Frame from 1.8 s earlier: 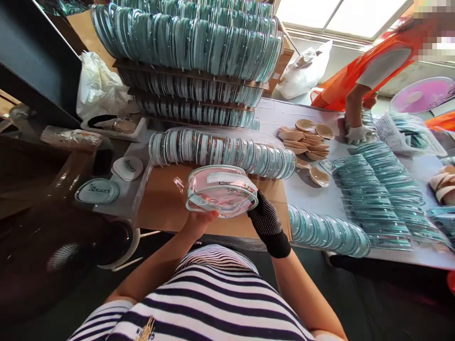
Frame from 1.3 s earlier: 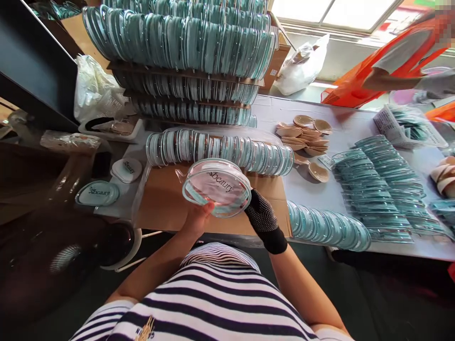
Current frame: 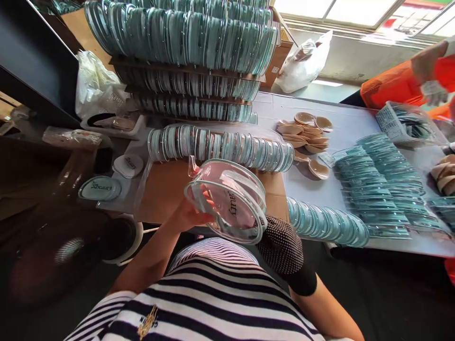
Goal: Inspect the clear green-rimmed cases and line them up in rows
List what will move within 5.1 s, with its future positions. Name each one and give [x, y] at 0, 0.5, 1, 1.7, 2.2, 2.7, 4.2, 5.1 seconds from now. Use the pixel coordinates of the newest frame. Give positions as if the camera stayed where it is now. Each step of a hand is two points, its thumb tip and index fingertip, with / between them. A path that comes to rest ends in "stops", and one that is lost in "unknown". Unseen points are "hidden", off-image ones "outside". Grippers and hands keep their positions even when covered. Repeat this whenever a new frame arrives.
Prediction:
clear green-rimmed oval case: [227, 201] [233, 213] [233, 208] [226, 201] [232, 201] [246, 204] hidden hidden
clear green-rimmed oval case: hidden hidden hidden hidden hidden hidden [289, 156] [277, 165]
left hand: [213, 218]/[212, 198] [211, 212]/[217, 177] [199, 188]/[216, 171] [204, 208]/[199, 166] [204, 215]/[201, 189] [229, 207]/[228, 187] [228, 199]/[223, 197] [236, 196]/[237, 185]
right hand: [245, 229]/[242, 231] [274, 233]/[219, 209] [271, 225]/[222, 216] [242, 217]/[238, 206] [249, 218]/[241, 213] [257, 218]/[264, 191] [301, 159]/[305, 152] [300, 166]/[301, 156]

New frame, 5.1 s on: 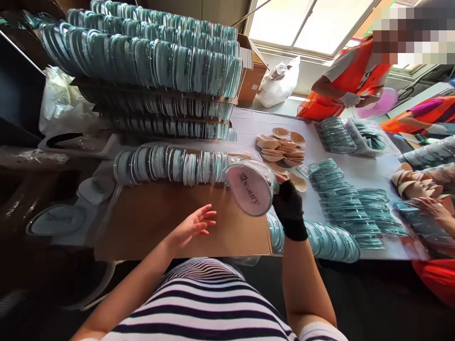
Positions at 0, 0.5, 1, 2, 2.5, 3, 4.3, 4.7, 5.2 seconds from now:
clear green-rimmed oval case: [250, 187] [210, 232] [203, 245] [200, 254] [201, 249] [209, 224] hidden hidden hidden
right hand: [271, 188]/[272, 177] [244, 228]/[237, 225] [225, 270]/[217, 258] [225, 258]/[227, 242] [214, 289]/[212, 257] [224, 248]/[229, 214] [226, 190]/[227, 173] [161, 210]/[157, 206] [168, 224]/[167, 216]

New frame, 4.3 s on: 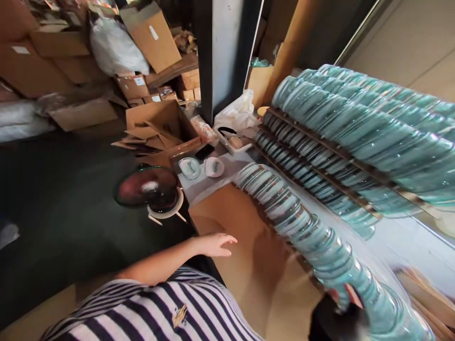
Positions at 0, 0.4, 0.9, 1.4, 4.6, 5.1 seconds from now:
left hand: [230, 255]/[237, 243] [225, 208]/[233, 206] [230, 212]/[233, 212] outside outside unknown
right hand: [324, 291]/[343, 277] [243, 228]/[241, 221] [235, 242]/[238, 234] outside unknown

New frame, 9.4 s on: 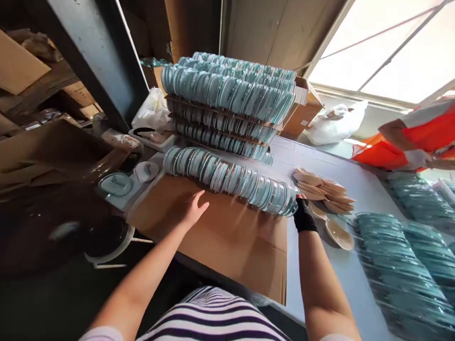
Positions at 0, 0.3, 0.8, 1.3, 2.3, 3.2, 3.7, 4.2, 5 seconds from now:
long row of green-rimmed cases: [255, 188] [254, 189] [254, 193] [226, 218] [222, 216] [224, 218] [233, 219] [236, 221] [228, 211]
small bunch of green-rimmed cases: [173, 160] [173, 160] [173, 160] [173, 160] [173, 160] [173, 160] [173, 160] [173, 160] [139, 134]
left hand: [205, 203]/[205, 193] [214, 186]/[213, 180] [213, 190]/[216, 185] [184, 217]/[182, 198] [219, 231]/[235, 204] [247, 251]/[261, 224] [185, 203]/[192, 196] [158, 165]/[153, 157] [146, 148]/[139, 142]
right hand: [295, 195]/[294, 194] [291, 196]/[289, 198] [291, 204]/[287, 202] [277, 239]/[281, 229] [251, 225]/[270, 208] [277, 232]/[279, 228] unknown

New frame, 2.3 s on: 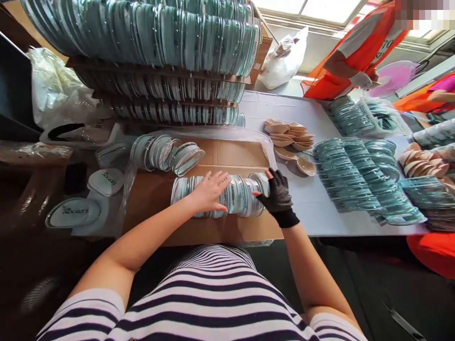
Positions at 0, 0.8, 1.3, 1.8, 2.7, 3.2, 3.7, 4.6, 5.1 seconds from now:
long row of green-rimmed cases: [222, 195] [223, 195] [232, 193] [235, 193] [227, 189] [218, 187] stops
short row of green-rimmed cases: [169, 154] [169, 154] [169, 154] [169, 154] [169, 154] [169, 154] [178, 155] [178, 153] [175, 151]
small bunch of green-rimmed cases: [112, 154] [112, 154] [112, 154] [112, 154] [89, 147] [97, 139] [145, 144] [145, 147] [139, 145]
left hand: [225, 210]/[230, 180] [255, 215]/[259, 188] [180, 200]/[182, 188] [122, 172]/[110, 164] [90, 157]/[72, 151] [103, 153]/[90, 151] [151, 160]/[139, 150] [158, 163]/[141, 142] [158, 162]/[138, 142]
right hand: [251, 192]/[262, 170] [273, 188]/[271, 182] unknown

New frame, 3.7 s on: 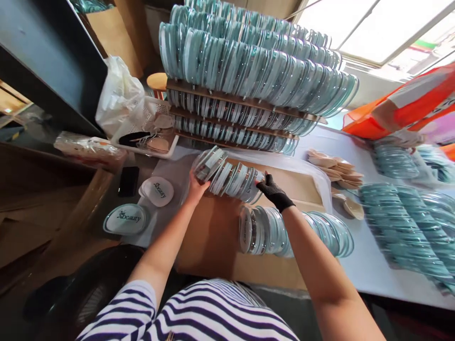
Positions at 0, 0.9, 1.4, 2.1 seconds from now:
small bunch of green-rimmed cases: [208, 165] [213, 171] [212, 169] [222, 176]
left hand: [210, 181]/[199, 169] [218, 186]/[204, 163] [220, 186]/[204, 163] [252, 232]/[238, 221]
right hand: [254, 180]/[263, 169] [255, 174]/[255, 174] [262, 171]/[266, 166] [346, 242]/[332, 230]

